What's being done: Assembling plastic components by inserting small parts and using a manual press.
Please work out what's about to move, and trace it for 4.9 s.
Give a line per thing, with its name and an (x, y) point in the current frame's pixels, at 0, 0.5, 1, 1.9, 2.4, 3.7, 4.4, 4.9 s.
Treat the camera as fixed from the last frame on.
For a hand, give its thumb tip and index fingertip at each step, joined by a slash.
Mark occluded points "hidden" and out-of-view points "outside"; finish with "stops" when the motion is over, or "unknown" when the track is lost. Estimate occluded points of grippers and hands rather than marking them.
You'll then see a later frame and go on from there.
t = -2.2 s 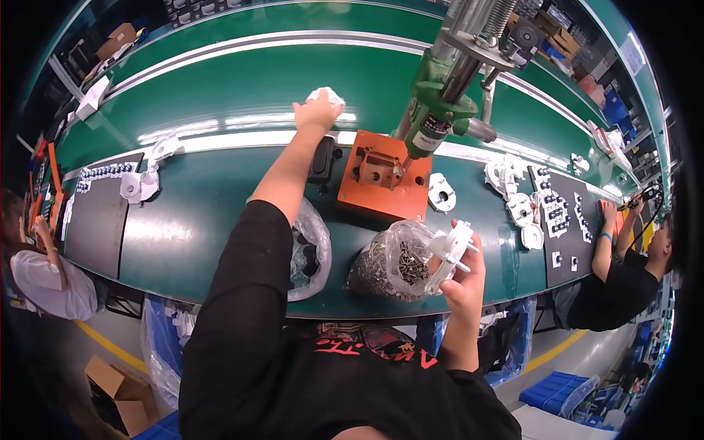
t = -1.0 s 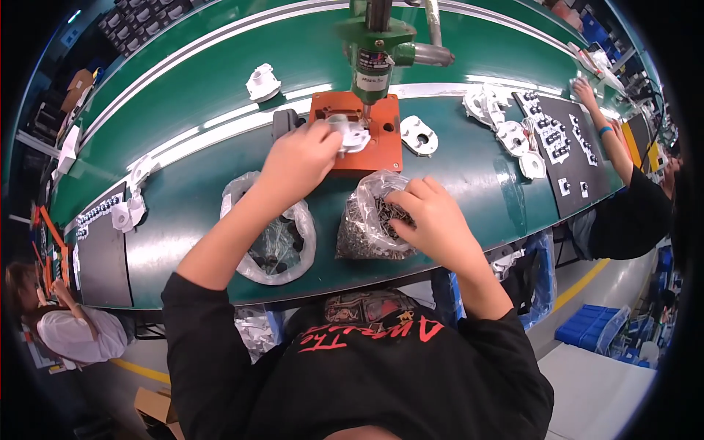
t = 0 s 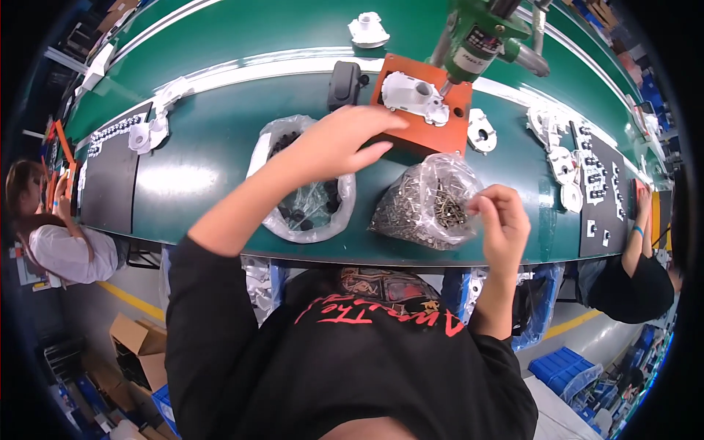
metal press lever with red grip: (539, 26) (539, 26) (539, 26) (539, 26) (539, 26) (539, 26) (539, 26) (554, 28)
small black plastic gear: hidden (305, 211) (365, 132) (432, 93) (431, 99) stops
small metal pin: (471, 211) (500, 187) (515, 199) (525, 218) (523, 207) (439, 97) stops
left hand: (383, 148)/(393, 134) (298, 215)/(303, 208) (355, 129)/(360, 117) (433, 81)/(427, 78) (431, 90)/(425, 80) (417, 141)/(411, 89) (414, 149)/(414, 102) (419, 150)/(420, 109)
right hand: (480, 199)/(481, 194) (499, 194)/(501, 189) (515, 207)/(511, 196) (518, 224)/(516, 215) (521, 216)/(518, 207) (441, 98)/(444, 93) (480, 111)/(475, 97) outside

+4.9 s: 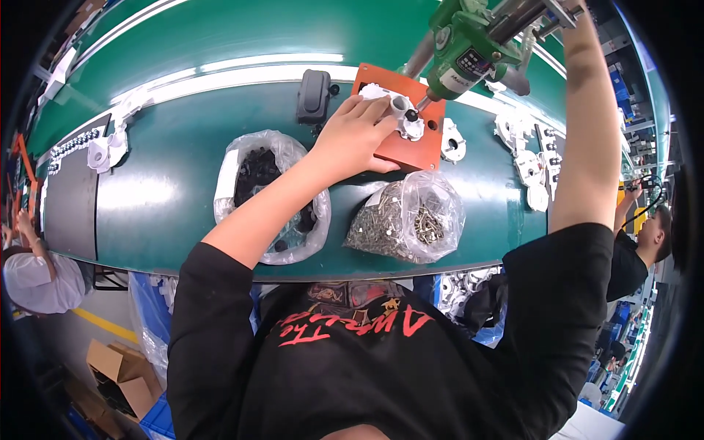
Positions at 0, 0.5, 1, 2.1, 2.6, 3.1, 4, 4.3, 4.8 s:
white plastic housing assembly: (393, 111) (388, 111) (406, 110) (303, 24) stops
white plastic housing with round socket: (117, 146) (117, 146) (117, 146) (119, 142) (199, 131) (370, 250) (357, 265) (357, 273) (364, 283)
white plastic cover plate: (537, 197) hidden hidden (538, 198) (511, 189) (430, 279) (376, 272) (369, 277) (376, 288)
metal press lever with red grip: (529, 38) (525, 152) (532, 50) stops
left hand: (390, 163)/(392, 122) (392, 157)/(388, 113) (392, 116)/(391, 89) (134, 140)/(117, 140) (169, 116)/(180, 107) (369, 182)/(393, 187) (366, 235)/(359, 210) (355, 233)/(365, 204) (398, 249)/(402, 223)
right hand: (557, 4)/(557, 6) (515, 275)/(489, 233) (551, 23)/(527, 15) (533, 206)/(537, 203) (524, 184)/(524, 155) (392, 272)/(417, 208) (346, 280)/(352, 237) (333, 290)/(342, 234) (344, 300)/(355, 238)

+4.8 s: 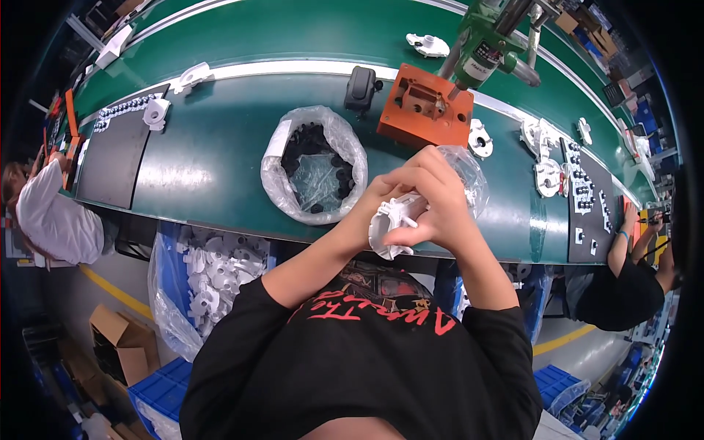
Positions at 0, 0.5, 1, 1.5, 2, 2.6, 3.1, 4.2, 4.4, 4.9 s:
white plastic housing with round socket: (396, 224) (410, 223) (406, 187) (432, 99) (424, 102) stops
white plastic cover plate: (407, 220) (419, 218) (402, 196) hidden hidden hidden hidden hidden hidden hidden
small black plastic gear: hidden hidden hidden hidden hidden hidden (319, 169) (440, 107) stops
small metal pin: hidden hidden hidden hidden hidden (466, 180) (478, 178) (512, 208) (511, 206) (508, 197)
left hand: (428, 206)/(432, 187) (389, 181)/(404, 191) (387, 192)/(383, 182) (418, 106)/(422, 102) (402, 123)/(405, 109) (335, 164)/(335, 155) (306, 167)/(316, 173) (437, 98)/(439, 95) (435, 100)/(442, 94) (448, 103)/(450, 101)
right hand: (375, 239)/(392, 182) (393, 231)/(412, 140) (438, 184)/(444, 147) (436, 199)/(439, 181) (439, 195)/(441, 184) (469, 189)/(476, 188) (477, 188)/(476, 167) (517, 210)/(520, 198) (517, 208)/(517, 197) (514, 202)/(514, 189)

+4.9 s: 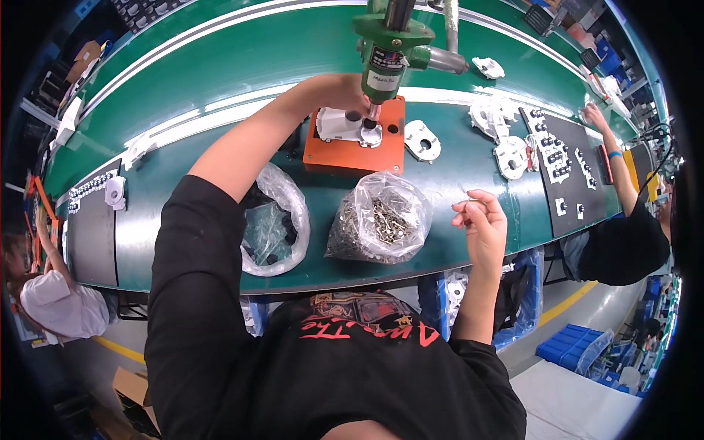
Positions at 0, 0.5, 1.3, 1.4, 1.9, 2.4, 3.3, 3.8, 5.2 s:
white plastic housing with round socket: (349, 125) (350, 123) (347, 124) (346, 125) (346, 124) (340, 124) (334, 130) (348, 126) (197, 94)
metal press lever with red grip: (452, 24) (452, 24) (452, 24) (452, 24) (452, 24) (474, 19) (387, 114) (448, 31) (454, 26)
small metal pin: (462, 202) (395, 123) (372, 119) (371, 118) (370, 122) (376, 122) hidden hidden hidden
left hand: (376, 116)/(378, 113) (353, 152)/(344, 123) (357, 174)/(348, 137) (356, 175)/(347, 137) (357, 175)/(349, 137) (361, 174)/(352, 139) (362, 170)/(344, 135) (349, 132)/(346, 107) (121, 194)/(120, 202)
right hand: (470, 205)/(469, 191) (403, 125)/(403, 122) (374, 118)/(382, 114) (374, 118)/(383, 115) (387, 135)/(380, 123) outside (469, 196)/(445, 159) outside (424, 158)/(431, 149)

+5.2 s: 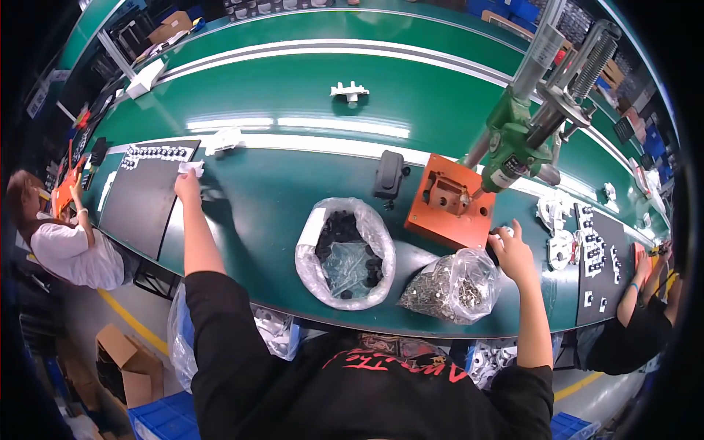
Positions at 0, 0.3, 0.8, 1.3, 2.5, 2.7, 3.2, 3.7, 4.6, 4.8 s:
white plastic housing with round socket: (191, 168) (240, 182) (382, 269) (423, 312) (349, 284) (406, 266) (475, 200) (459, 195) (454, 198) (454, 198)
white plastic cover plate: (503, 235) (501, 257) (548, 278) (426, 348) (331, 319) (390, 306) hidden hidden hidden hidden
left hand: (193, 171)/(187, 178) (208, 174)/(225, 169) (354, 236)/(366, 221) (417, 291)/(420, 275) (380, 269)/(363, 249) (410, 252)/(404, 238) (453, 202)/(458, 198) (441, 203)/(444, 200) (362, 253)/(363, 240) (372, 249)/(372, 239)
right hand: (496, 237)/(502, 230) (499, 262)/(507, 249) (526, 279)/(548, 250) (435, 324)/(462, 259) (484, 269)/(482, 259) (478, 281)/(478, 269) (458, 288)/(465, 282) (460, 288)/(466, 280) (469, 283)/(469, 276) (475, 282)/(474, 275)

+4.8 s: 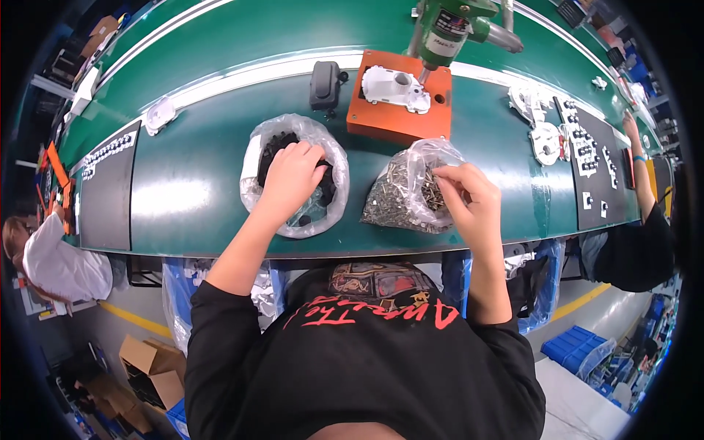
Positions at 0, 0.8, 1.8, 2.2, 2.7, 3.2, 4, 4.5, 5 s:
white plastic housing with round socket: (396, 89) (396, 89) (404, 87) (397, 87) (396, 84) (397, 87) (407, 87) (405, 87) (366, 50)
metal press lever with red grip: (508, 14) (508, 14) (508, 14) (508, 14) (508, 14) (508, 14) (547, 17) (566, 20) (503, 15)
small black plastic gear: hidden (404, 57) (422, 89) (422, 89) (422, 89) (422, 89) (422, 89) (422, 89) hidden
small metal pin: (433, 174) (494, 187) (427, 90) (421, 86) (420, 85) hidden hidden hidden hidden
left hand: (321, 168)/(317, 157) (397, 53)/(390, 57) (400, 118)/(394, 89) (407, 141)/(405, 96) (412, 142)/(409, 97) (414, 140)/(411, 96) (416, 143)/(410, 103) (399, 95)/(390, 65) (365, 50)/(350, 39)
right hand: (444, 180)/(440, 172) (504, 185)/(500, 172) (438, 90)/(436, 84) (424, 86)/(428, 81) (426, 105)/(420, 79) (425, 121)/(425, 85) unknown

